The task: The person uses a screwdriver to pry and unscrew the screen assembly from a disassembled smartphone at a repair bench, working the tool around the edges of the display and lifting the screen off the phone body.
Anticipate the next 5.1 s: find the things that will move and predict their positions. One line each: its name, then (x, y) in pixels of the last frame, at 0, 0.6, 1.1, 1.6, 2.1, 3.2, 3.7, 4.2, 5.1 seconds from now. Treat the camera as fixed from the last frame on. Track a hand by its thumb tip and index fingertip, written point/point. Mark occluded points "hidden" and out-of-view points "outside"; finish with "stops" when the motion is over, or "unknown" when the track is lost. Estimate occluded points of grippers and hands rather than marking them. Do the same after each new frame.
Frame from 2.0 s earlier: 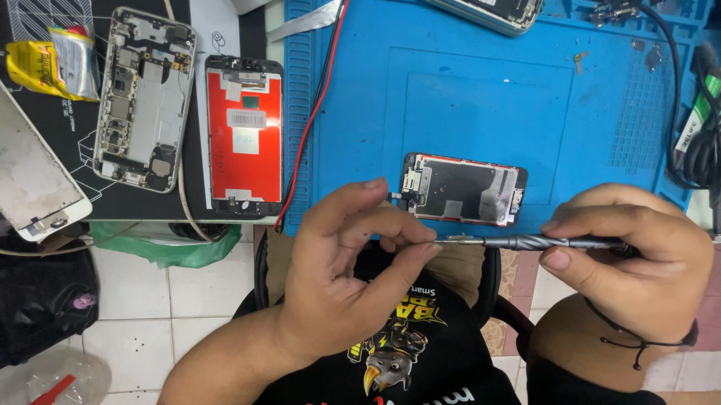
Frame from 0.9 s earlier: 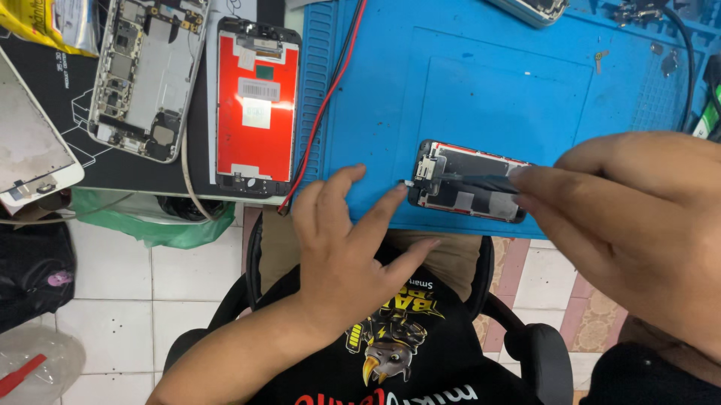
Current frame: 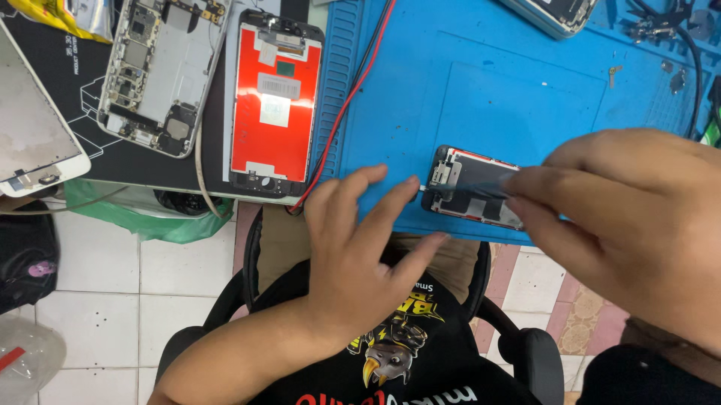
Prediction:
gray precision screwdriver: (490, 189) (558, 269) (559, 279) (548, 275) (545, 276) (489, 194) (484, 197) (577, 260) (554, 277)
left hand: (433, 237)/(409, 186) (447, 299)/(416, 201) (449, 313)/(420, 208) (444, 308)/(393, 215) (457, 328)/(398, 193) (440, 249)/(419, 168) (440, 247)/(420, 172) (438, 321)/(396, 175) (434, 294)/(388, 224)
right hand: (530, 215)/(526, 187) (622, 276)/(620, 259) (620, 284)/(617, 264) (587, 277)/(588, 252) (584, 276)/(585, 251) (518, 202)/(527, 193) (523, 220)/(526, 200) (636, 262)/(644, 238) (604, 269)/(603, 257)

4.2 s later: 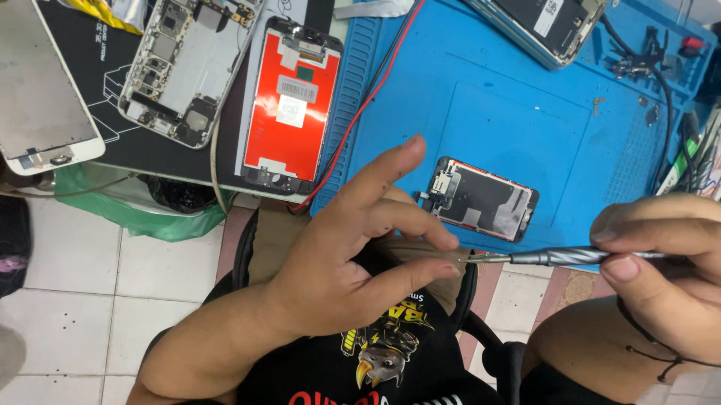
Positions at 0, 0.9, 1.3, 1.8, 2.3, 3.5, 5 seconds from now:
gray precision screwdriver: (561, 256) (541, 271) (539, 277) (553, 251) (496, 199) (473, 197) (533, 255)
left hand: (443, 298)/(413, 163) (439, 275)/(417, 193) (444, 298)/(406, 171) (448, 291)/(435, 179) (454, 262)/(438, 181) (449, 256)/(436, 182) (455, 277)/(448, 212)
right hand: (612, 258)/(619, 237) (586, 263)/(584, 253) (583, 273)/(585, 256) (585, 258)/(594, 238) (521, 209)/(537, 204) (489, 209)/(509, 201) (572, 242)/(564, 246)

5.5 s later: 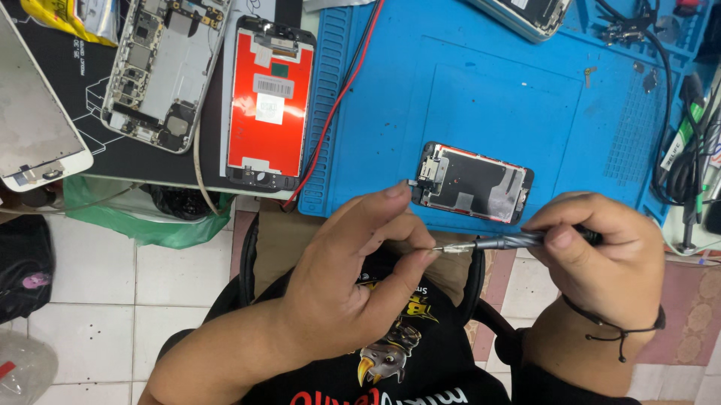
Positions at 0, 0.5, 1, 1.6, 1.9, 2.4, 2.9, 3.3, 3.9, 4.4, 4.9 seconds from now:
gray precision screwdriver: (514, 241) (498, 231) (509, 189) (488, 181) (485, 180) (484, 180) (483, 180) (482, 181) (437, 178) (437, 178) (487, 162)
left hand: (422, 260)/(402, 187) (417, 252)/(365, 171) (410, 220)/(384, 122) (432, 238)/(394, 109) (432, 236)/(392, 110) (431, 234)/(392, 111) (430, 233)/(392, 113) (431, 230)/(390, 111) (430, 230)/(385, 109) (428, 233)/(385, 114) (427, 224)/(380, 109)
right hand: (552, 229)/(540, 226) (530, 233)/(523, 224) (534, 193)/(551, 187) (506, 180)/(522, 174) (504, 178)/(519, 173) (502, 177)/(517, 172) (503, 180)/(517, 172) (501, 178)/(516, 172) (457, 209)/(476, 180) (456, 200)/(490, 185) (509, 186)/(531, 161)

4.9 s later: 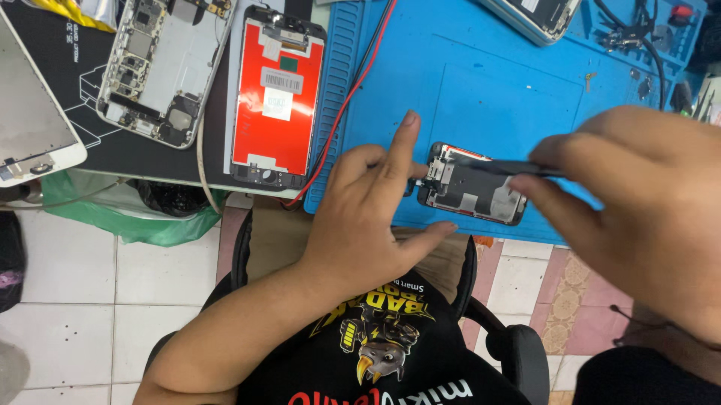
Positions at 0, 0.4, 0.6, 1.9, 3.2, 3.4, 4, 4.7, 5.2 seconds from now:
gray precision screwdriver: (509, 168) (568, 123) (578, 138) (576, 173) (528, 263) (524, 266) (525, 271) (521, 272) (536, 262)
left hand: (446, 228)/(410, 114) (424, 201)/(417, 161) (436, 200)/(432, 165) (475, 221)/(468, 189) (464, 279)/(473, 207) (463, 281)/(470, 209) (472, 290)/(474, 214) (469, 290)/(470, 218) (472, 282)/(443, 182)
right hand: (531, 192)/(555, 168) (582, 141)/(608, 137) (584, 156)/(612, 148) (577, 177)/(599, 184) (539, 273)/(558, 257) (536, 276)/(556, 257) (538, 281)/(556, 264) (546, 281)/(545, 265) (556, 272)/(564, 256)

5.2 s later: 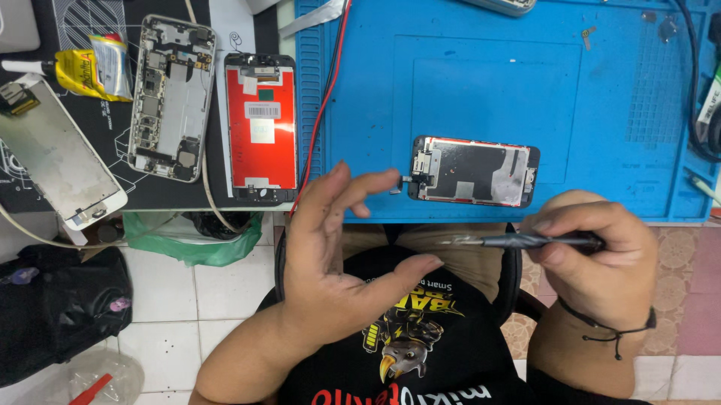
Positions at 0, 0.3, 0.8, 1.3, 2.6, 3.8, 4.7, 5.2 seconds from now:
gray precision screwdriver: (518, 241) (532, 162) (444, 130) (434, 131) (427, 133) (498, 237) (493, 265) (486, 271)
left hand: (426, 265)/(351, 171) (432, 225)/(404, 167) (435, 219)/(408, 154) (431, 218)/(405, 154) (433, 226)/(411, 153) (416, 251)/(411, 233) (397, 305)/(396, 289) (409, 306)/(405, 271)
right hand: (539, 248)/(549, 230) (561, 193)/(572, 168) (472, 136)/(479, 122) (457, 140)/(460, 123) (448, 155)/(470, 124) (519, 274)/(515, 242) (513, 268)/(522, 242) (501, 280)/(516, 249)

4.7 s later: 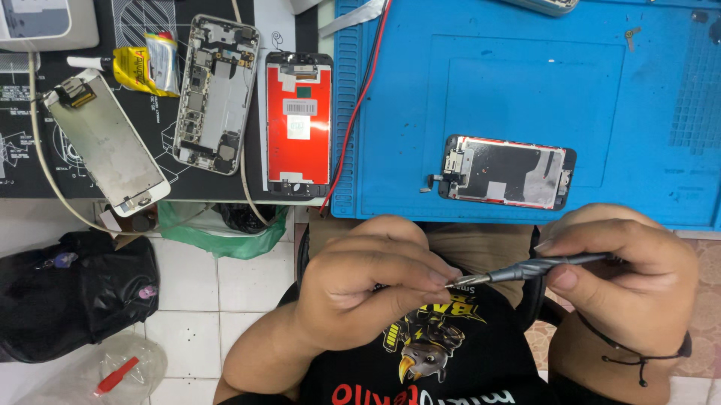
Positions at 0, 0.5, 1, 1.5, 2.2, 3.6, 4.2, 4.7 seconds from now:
gray precision screwdriver: (530, 268) (522, 273) (586, 182) (591, 187) (621, 189) (563, 269) (552, 304) (542, 315)
black phone screen assembly with dark backplate: (507, 172) (507, 172) (507, 172) (507, 172) (515, 176) (497, 187) (483, 214) (469, 228)
left hand: (436, 301)/(437, 284) (447, 302)/(446, 268) (493, 247)/(444, 158) (513, 213)/(459, 132) (528, 184)/(465, 113) (535, 161)/(508, 111) (537, 194)/(502, 151) (560, 213)/(547, 205)
right hand: (551, 271)/(561, 245) (538, 283)/(555, 252) (608, 192)/(610, 192) (609, 199)/(609, 196) (649, 204)/(637, 203) (594, 275)/(584, 248) (581, 314)/(569, 280) (576, 320)/(555, 290)

